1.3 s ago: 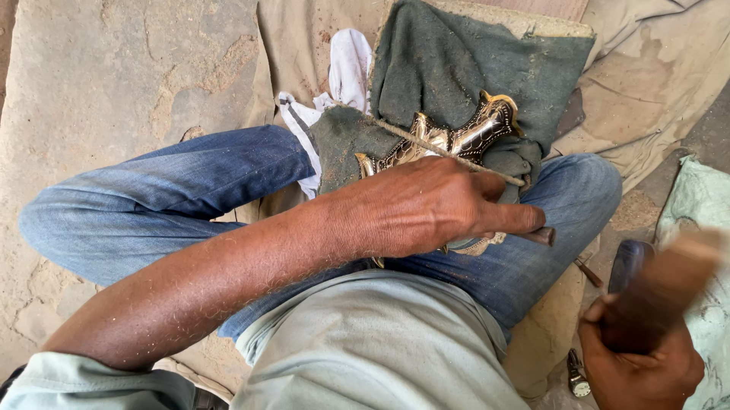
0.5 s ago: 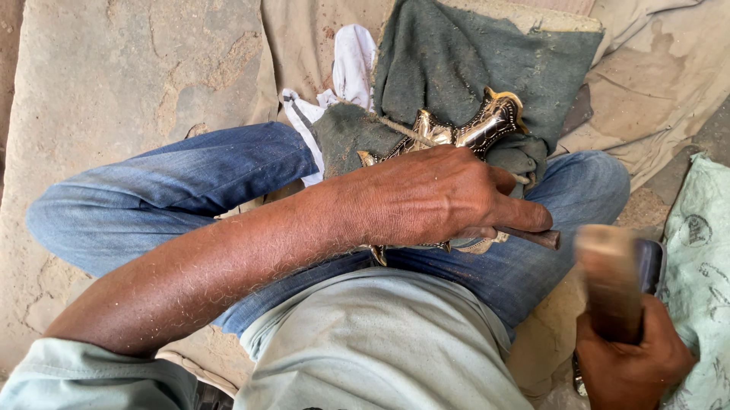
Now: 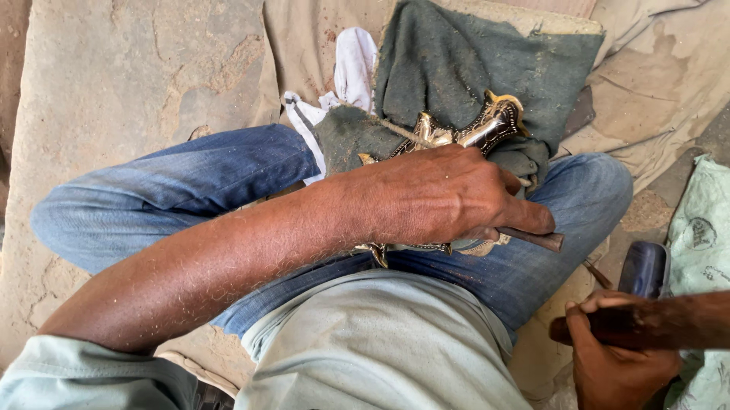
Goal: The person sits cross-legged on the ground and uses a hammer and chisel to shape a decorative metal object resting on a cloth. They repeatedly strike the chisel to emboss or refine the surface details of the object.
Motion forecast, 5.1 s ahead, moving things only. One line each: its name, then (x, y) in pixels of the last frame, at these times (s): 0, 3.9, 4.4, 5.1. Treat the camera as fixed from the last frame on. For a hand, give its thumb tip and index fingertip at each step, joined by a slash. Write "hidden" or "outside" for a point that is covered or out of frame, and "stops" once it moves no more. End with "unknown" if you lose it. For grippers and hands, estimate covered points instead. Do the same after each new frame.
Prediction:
metal chisel: (534, 238) hidden (412, 134) (433, 160)
wooden mallet stick: (656, 323) hidden hidden (583, 263)
left hand: (503, 217)/(562, 224) (404, 165)/(409, 139) (402, 162)/(414, 80) (431, 200)/(435, 163)

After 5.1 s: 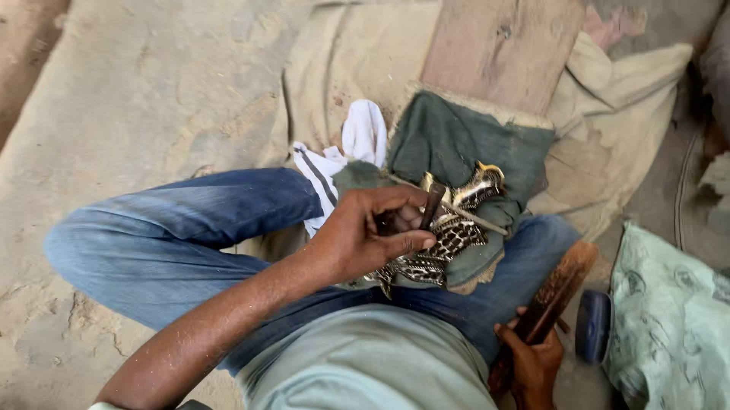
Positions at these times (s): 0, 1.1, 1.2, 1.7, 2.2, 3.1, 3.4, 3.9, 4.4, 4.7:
metal chisel: (430, 210) (501, 253) (502, 252) (496, 246) (495, 249) (497, 248) (497, 253) (497, 255) (498, 265) (477, 241)
wooden mallet stick: (545, 310) (584, 310) (620, 304) (631, 325) (623, 295) (633, 322) (632, 339) (634, 338) (572, 310) (618, 356)
left hand: (428, 242)/(431, 212) (464, 254)/(518, 242) (470, 263)/(511, 239) (476, 261)/(517, 237) (472, 262)/(507, 237) (479, 262)/(507, 239) (471, 265)/(508, 242) (470, 263)/(505, 239) (458, 257)/(497, 252) (467, 262)/(485, 230)
right hand: (497, 321)/(517, 306) (570, 340)/(595, 320) (566, 329)/(596, 312) (584, 325)/(600, 298) (576, 323)/(601, 301) (587, 320)/(605, 299) (584, 322)/(613, 309) (575, 325)/(595, 321) (570, 335)/(593, 322) (579, 340)/(606, 332)

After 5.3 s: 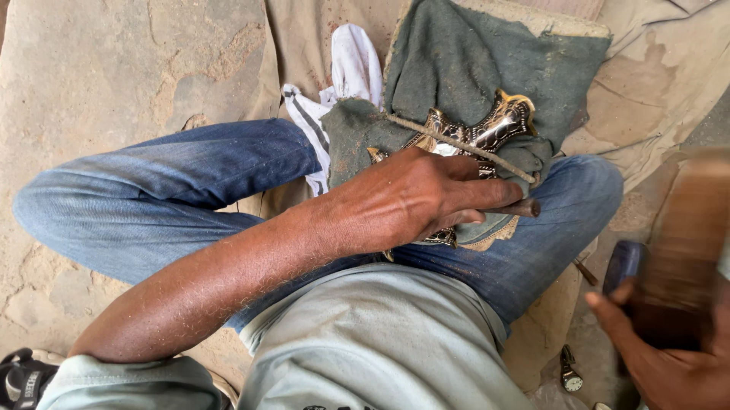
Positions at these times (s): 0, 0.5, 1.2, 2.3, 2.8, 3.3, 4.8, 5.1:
wooden mallet stick: (681, 253) (630, 261) (609, 256) (705, 291) (693, 278) (686, 283) (617, 242) (673, 268)
left hand: (485, 224)/(526, 190) (484, 221)/(536, 198) (491, 217)/(535, 187) (491, 224)/(528, 190) (482, 215)/(532, 192) (489, 213)/(531, 182) (486, 218)/(540, 184) (486, 215)/(535, 179)
right hand: (597, 303)/(646, 271) (597, 313)/(621, 283) (608, 298)/(638, 277) (630, 302)/(648, 276) (624, 290)/(641, 268) (638, 280)/(657, 260) (609, 279)/(627, 259) (606, 279)/(628, 265)

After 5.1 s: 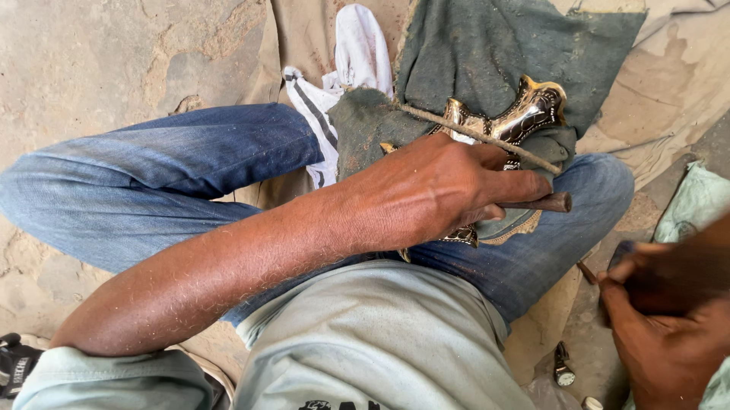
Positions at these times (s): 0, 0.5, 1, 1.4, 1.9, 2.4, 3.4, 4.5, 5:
wooden mallet stick: (684, 273) (690, 274) (685, 291) (671, 237) (701, 276) (694, 290) (692, 287) (694, 301) (703, 262)
right hand: (613, 282)/(637, 269) (615, 276)/(648, 258) (628, 270)/(665, 254) (620, 276)/(645, 256) (624, 273)/(651, 266) (628, 289)/(665, 273) (629, 279)/(663, 253) (642, 278)/(671, 266) (626, 280)/(659, 249)

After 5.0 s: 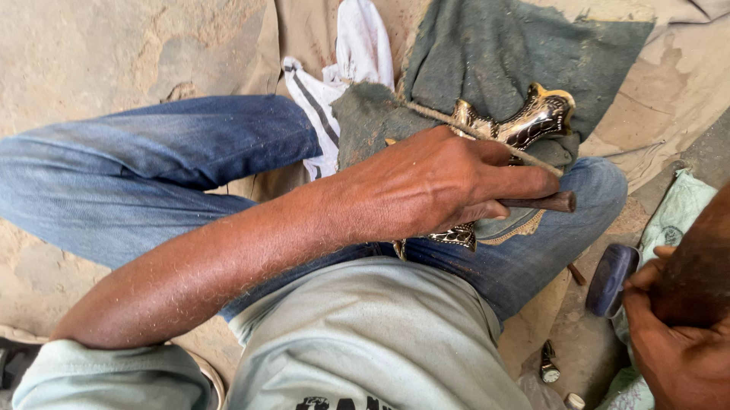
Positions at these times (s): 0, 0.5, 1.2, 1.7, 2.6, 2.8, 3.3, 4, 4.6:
metal chisel: (536, 203) (534, 236) (393, 176) (388, 114) outside outside (473, 101) hidden hidden
wooden mallet stick: (696, 268) (677, 274) (520, 292) (520, 292) (520, 292) (520, 292) hidden hidden (506, 263)
thin rope loop: (484, 136) (484, 136) (484, 136) (484, 136) (537, 80) (540, 115) (531, 131) (469, 205) (481, 193)
dark green cloth: (504, 71) (504, 71) (504, 71) (504, 71) (495, 29) (521, 31) (483, 30) stops
left hand: (498, 205)/(566, 181) (482, 220)/(527, 226) (409, 193)/(396, 169) (416, 125)/(395, 125) outside (479, 8)/outside (460, 111)/(484, 79) (375, 156)/(397, 131) (326, 100)/(346, 58)
right hand: (618, 283)/(652, 253) (629, 295)/(667, 279) (555, 186)/(583, 156) (560, 50)/(581, 15) (555, 130)/(585, 96) (526, 174)/(530, 153) (488, 186)/(514, 153) (494, 230)/(514, 222) (490, 257)/(532, 212)

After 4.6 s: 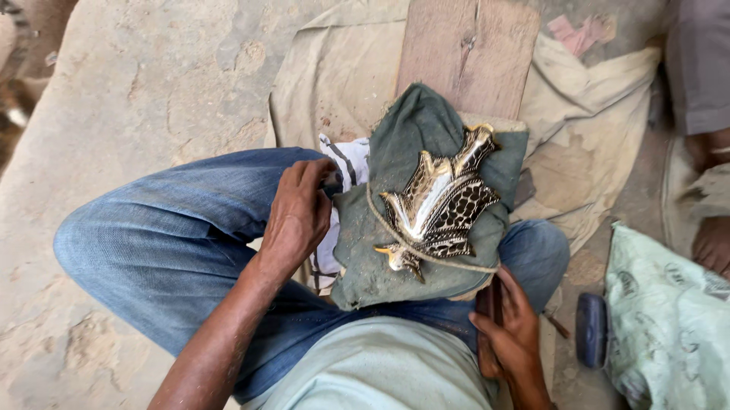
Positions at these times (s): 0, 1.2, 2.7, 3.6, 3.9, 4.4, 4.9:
metal chisel: hidden (377, 178) (472, 215) (473, 212) stops
wooden mallet stick: (488, 319) (507, 311) (577, 249) (566, 246) (595, 239) (618, 238) (587, 235)
left hand: (317, 195)/(331, 165) (388, 197)/(385, 188) (461, 237)/(477, 204) stops
right hand: (476, 317)/(503, 270) (481, 350)/(513, 323) (643, 310)/(626, 266) (610, 309)/(612, 262) (613, 292)/(629, 254) (615, 294)/(631, 259) (621, 296)/(629, 254)

